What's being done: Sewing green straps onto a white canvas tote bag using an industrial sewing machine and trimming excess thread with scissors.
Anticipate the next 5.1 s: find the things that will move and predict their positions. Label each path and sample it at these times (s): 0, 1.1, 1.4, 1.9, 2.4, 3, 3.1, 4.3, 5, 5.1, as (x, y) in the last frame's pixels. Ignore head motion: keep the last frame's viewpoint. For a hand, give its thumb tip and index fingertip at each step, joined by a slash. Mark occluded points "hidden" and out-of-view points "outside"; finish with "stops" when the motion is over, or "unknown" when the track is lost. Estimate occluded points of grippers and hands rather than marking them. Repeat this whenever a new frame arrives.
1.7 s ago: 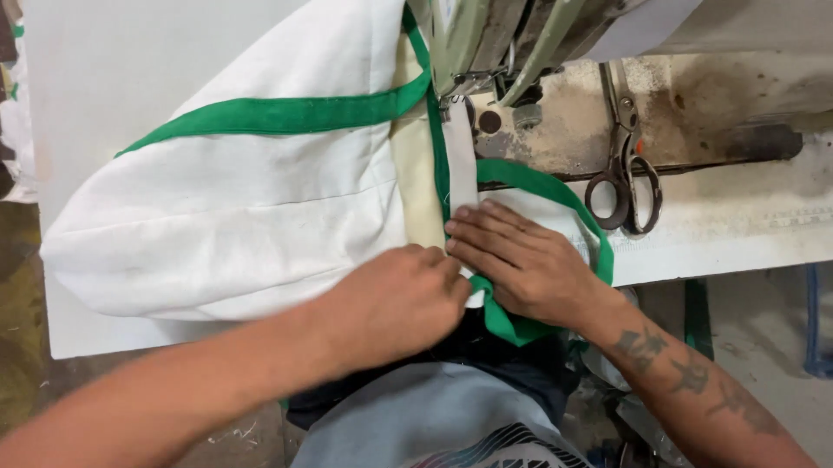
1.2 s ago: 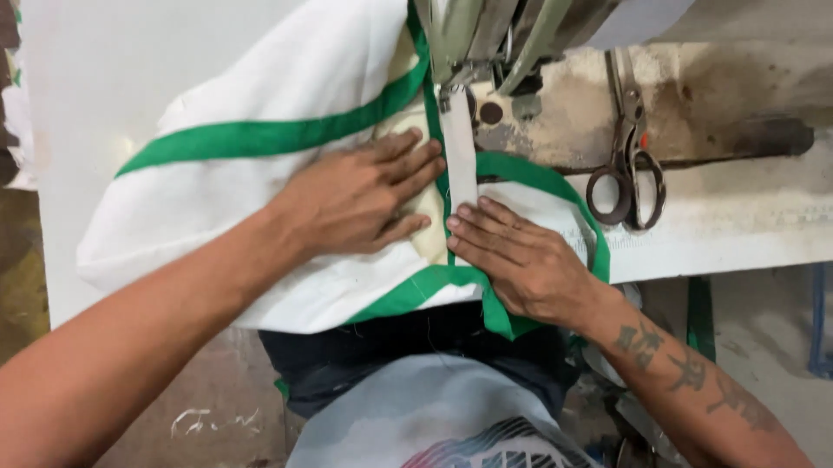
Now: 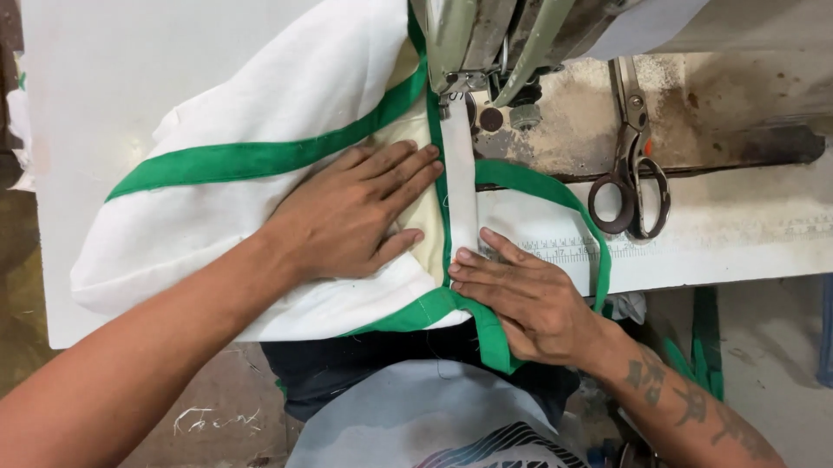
white canvas tote bag with green straps: (310, 182) (308, 177) (303, 178) (298, 175) (299, 149) (291, 171) (296, 168) (302, 160) (300, 169) (296, 172)
left hand: (426, 236)/(440, 163) (429, 235)/(459, 169) (427, 233)/(454, 168) (425, 236)/(450, 165) (423, 208)/(450, 139) (445, 291)/(431, 315) (451, 291)/(437, 314) (433, 203)/(431, 159) (423, 233)/(440, 214) (421, 233)/(443, 217)
right hand: (486, 307)/(455, 287) (478, 310)/(450, 292) (494, 225)/(472, 188) (449, 234)/(451, 174) (447, 201)/(449, 149) (498, 208)/(449, 172) (493, 253)/(452, 224) (454, 277)/(443, 254) (463, 264)/(445, 252) (459, 254)/(445, 243)

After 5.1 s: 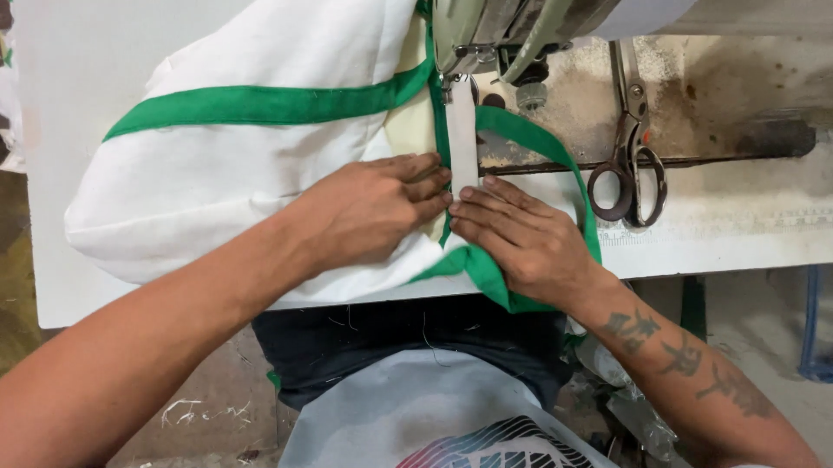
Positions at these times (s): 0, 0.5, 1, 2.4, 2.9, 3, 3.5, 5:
white canvas tote bag with green straps: (302, 149) (297, 148) (301, 135) (297, 105) (298, 100) (297, 99) (289, 72) (292, 111)
left hand: (426, 215)/(448, 200) (443, 167)/(448, 148) (429, 195)/(455, 138) (438, 96)/(423, 76) (429, 90)/(435, 65) (428, 93)/(433, 65) (430, 68)/(452, 19) (411, 196)/(443, 166)
right hand: (464, 235)/(450, 224) (464, 229)/(450, 206) (462, 238)/(451, 218) (465, 239)/(450, 205) (458, 241)/(449, 200) (457, 243)/(448, 197) (450, 218)/(436, 179) (467, 215)/(449, 182)

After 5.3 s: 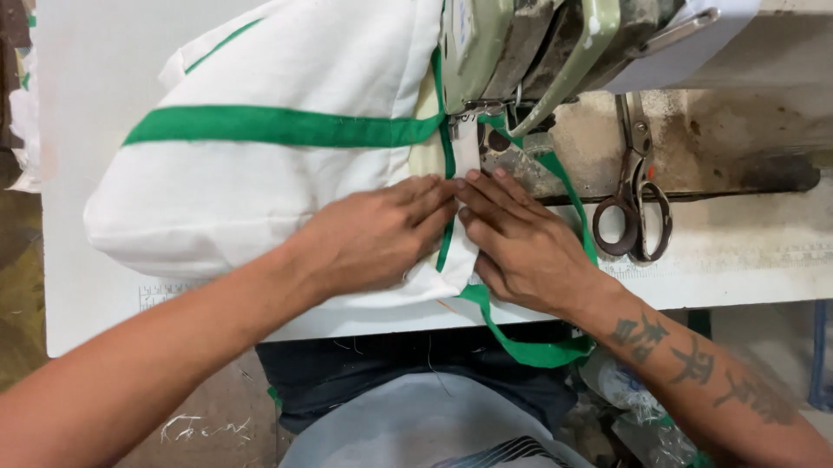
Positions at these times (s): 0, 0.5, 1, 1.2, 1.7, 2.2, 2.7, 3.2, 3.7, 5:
white canvas tote bag with green straps: (299, 156) (301, 144) (297, 123) (299, 115) (289, 130) (310, 136) (302, 126) (302, 112) (300, 111) (295, 125)
left hand: (426, 238)/(458, 200) (436, 144)/(427, 123) (438, 122)/(438, 74) (435, 111)/(442, 62) (445, 246)/(432, 263) (440, 216)/(456, 164) (430, 202)/(450, 164) (438, 117)/(439, 121) (461, 176)/(442, 94) (431, 201)/(446, 174)
right hand: (479, 247)/(463, 213) (485, 241)/(469, 233) (492, 229)/(465, 216) (485, 223)/(465, 212) (480, 224)/(458, 188) (469, 228)/(469, 219) (472, 217)/(466, 204) (467, 207)/(467, 200) (481, 212)/(447, 177) (468, 219)/(449, 182)

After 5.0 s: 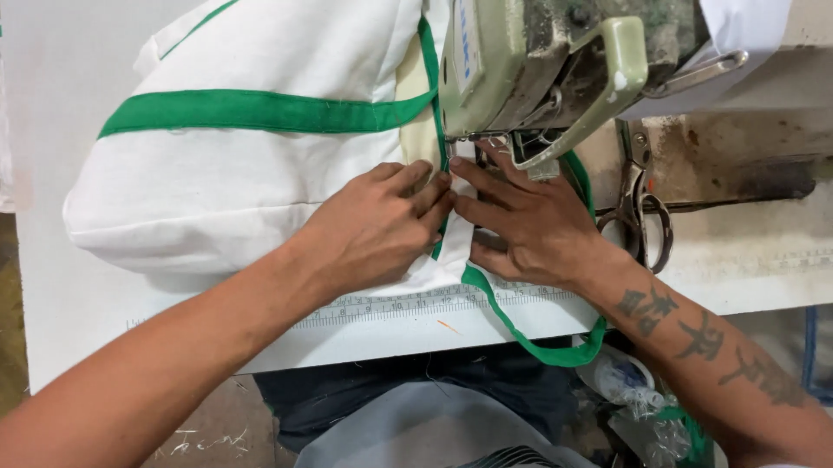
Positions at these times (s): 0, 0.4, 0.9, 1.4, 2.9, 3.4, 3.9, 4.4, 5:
white canvas tote bag with green straps: (286, 146) (282, 144) (280, 135) (288, 128) (280, 112) (255, 98) (158, 122) (191, 189) (212, 200)
large metal scissors: (635, 192) (635, 192) (635, 192) (635, 192) (635, 192) (635, 192) (635, 192) (657, 264) (544, 341)
left hand: (431, 221)/(446, 193) (440, 227)/(451, 182) (437, 218)/(446, 167) (463, 171)/(438, 95) (461, 190)/(440, 97) (440, 169)/(427, 61) (374, 193)/(355, 72) (398, 243)/(353, 122) (380, 166)/(374, 176)
right hand: (468, 236)/(448, 199) (466, 233)/(464, 208) (473, 241)/(460, 194) (468, 232)/(454, 212) unknown

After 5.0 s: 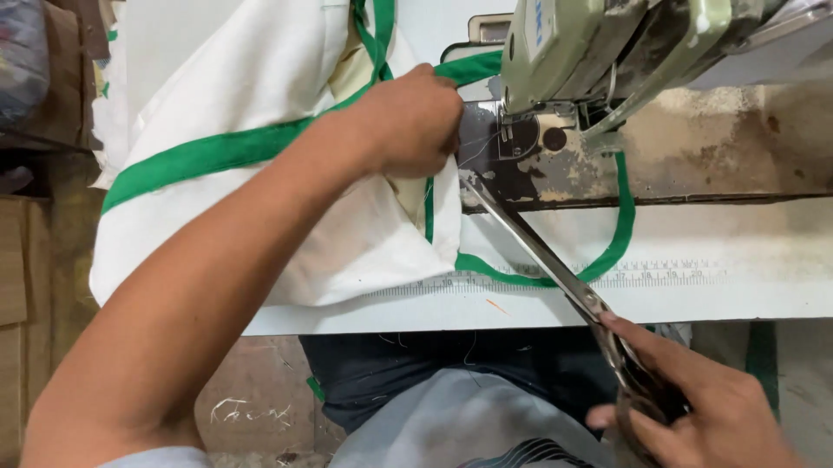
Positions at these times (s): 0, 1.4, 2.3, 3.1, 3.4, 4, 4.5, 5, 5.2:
white canvas tote bag with green straps: (289, 169) (292, 159) (290, 171) (277, 191) (270, 201) (234, 222) (221, 210) (237, 238) (237, 238)
large metal scissors: (596, 319) (556, 297) (581, 284) (575, 348) (546, 352) (543, 307) (528, 319) (511, 358) (514, 353)
left hand: (438, 143)/(432, 153) (421, 134)/(431, 144) (426, 198)/(419, 126) (417, 171)/(411, 183) (377, 191)/(370, 218) (400, 225)/(373, 213) (361, 233)/(364, 214) (355, 237)/(357, 237) (358, 241)/(362, 231)
right hand: (629, 401)/(608, 319) (555, 386)/(566, 294) (575, 368)/(593, 281) (648, 396)/(582, 351) (605, 386)/(547, 347) (549, 319)/(534, 233) (557, 373)/(545, 288) (602, 413)/(539, 361) (603, 409)/(541, 359)

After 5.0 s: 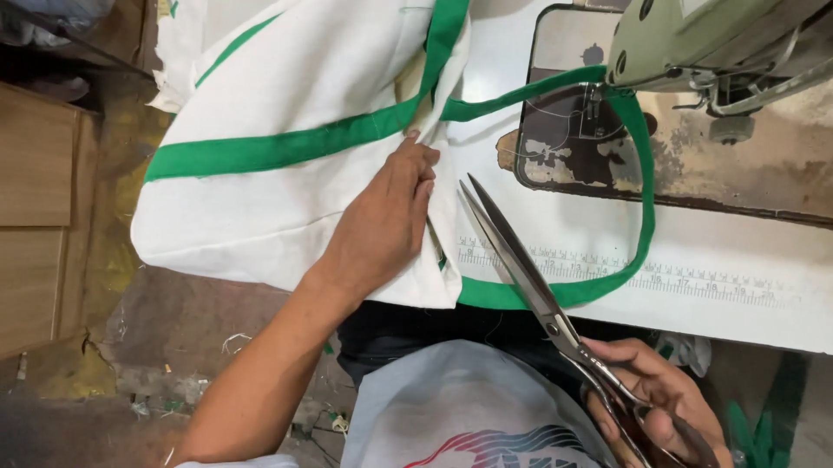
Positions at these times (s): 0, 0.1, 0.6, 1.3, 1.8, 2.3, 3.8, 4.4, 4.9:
white canvas tote bag with green straps: (312, 162) (311, 163) (315, 158) (309, 151) (304, 156) (307, 142) (304, 165) (140, 171) (303, 185)
large metal scissors: (562, 333) (566, 329) (576, 339) outside outside stops
left hand: (426, 184)/(428, 184) (427, 188)/(433, 179) (401, 177)/(421, 151) (459, 226)/(467, 175) (484, 116)/(479, 56) (465, 117)/(471, 50) outside unknown
right hand: (652, 403)/(582, 344) (653, 399)/(584, 342) (667, 409)/(596, 348) (790, 287)/(777, 280) (445, 261)/(444, 197) (476, 194)/(490, 185) (458, 255)/(453, 203) (322, 9)/(318, 15) (571, 176)/(617, 125)

